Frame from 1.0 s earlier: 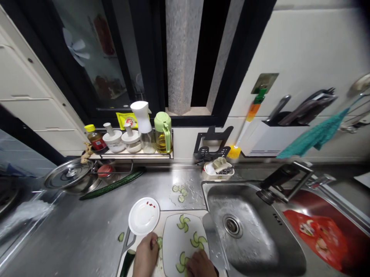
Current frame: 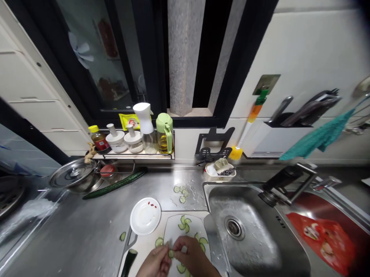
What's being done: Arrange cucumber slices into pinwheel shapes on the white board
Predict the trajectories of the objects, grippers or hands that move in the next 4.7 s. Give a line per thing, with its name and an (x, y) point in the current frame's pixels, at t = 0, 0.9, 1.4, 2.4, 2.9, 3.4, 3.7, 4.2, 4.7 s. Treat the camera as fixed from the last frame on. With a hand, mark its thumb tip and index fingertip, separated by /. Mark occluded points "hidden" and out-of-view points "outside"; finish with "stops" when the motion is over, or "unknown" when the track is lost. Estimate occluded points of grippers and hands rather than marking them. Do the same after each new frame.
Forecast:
crescent cucumber slice: (172, 253) (180, 242) (176, 240) stops
crescent cucumber slice: (159, 242) (159, 242) (159, 242) (159, 242) (160, 243) (159, 244) (165, 250) (165, 245) (169, 246)
left hand: (170, 239)/(169, 254) (168, 242)/(166, 248) (165, 239)/(164, 246) (155, 242)/(154, 241) (155, 246)/(156, 246) (158, 243)/(157, 247) (166, 250)/(161, 255) (168, 241)/(168, 252) (171, 249)/(171, 245)
right hand: (176, 254)/(175, 254) (183, 245)/(181, 244) (179, 236)/(176, 239) (184, 243)/(182, 248) unknown

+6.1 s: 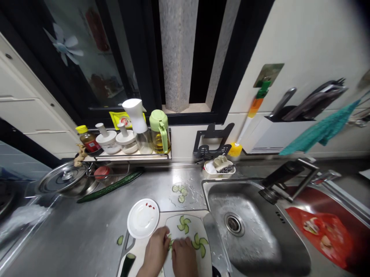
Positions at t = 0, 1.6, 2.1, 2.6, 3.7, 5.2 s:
small red goji berry: (147, 204) hidden hidden (171, 245) stops
left hand: (165, 239)/(169, 237) (154, 221)/(155, 226) (169, 245)/(170, 253) (168, 246)/(170, 252) (168, 244)/(169, 249) (168, 243)/(172, 246)

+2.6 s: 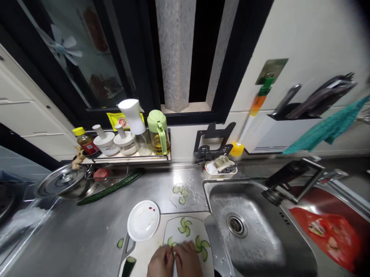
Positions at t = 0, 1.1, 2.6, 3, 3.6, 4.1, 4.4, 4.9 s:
small red goji berry: (150, 208) (150, 208) (150, 208) (150, 208) (150, 208) (163, 215) (171, 220) (186, 228)
left hand: (168, 250)/(171, 255) (169, 248)/(170, 253) (169, 247)/(173, 249) (162, 241)/(165, 238) (147, 210)/(150, 208) (146, 214)/(148, 219) (165, 224)/(167, 227) (183, 226)/(187, 230)
right hand: (180, 255)/(172, 253) (182, 252)/(176, 253) (179, 250)/(174, 252) (181, 251)/(178, 252) (185, 255)/(182, 256) (186, 255)/(183, 255) (191, 246)/(188, 247) (194, 237)/(188, 236)

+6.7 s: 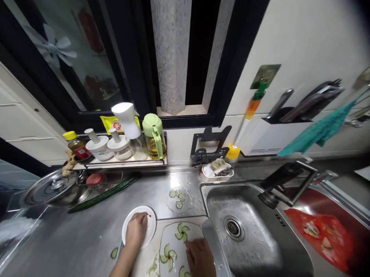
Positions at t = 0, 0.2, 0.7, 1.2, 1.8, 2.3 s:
small red goji berry: (147, 215) (147, 215) (170, 233) (198, 255) stops
left hand: (145, 215)/(148, 213) (145, 216)/(148, 216) (158, 226)/(161, 228) (194, 255)/(196, 262) (195, 256)/(198, 262) (174, 242)/(175, 245)
right hand: (191, 249)/(184, 246) (192, 250)/(185, 247) (204, 252)/(199, 250) (208, 261)/(203, 259) (205, 259)/(199, 259) (206, 256)/(200, 254)

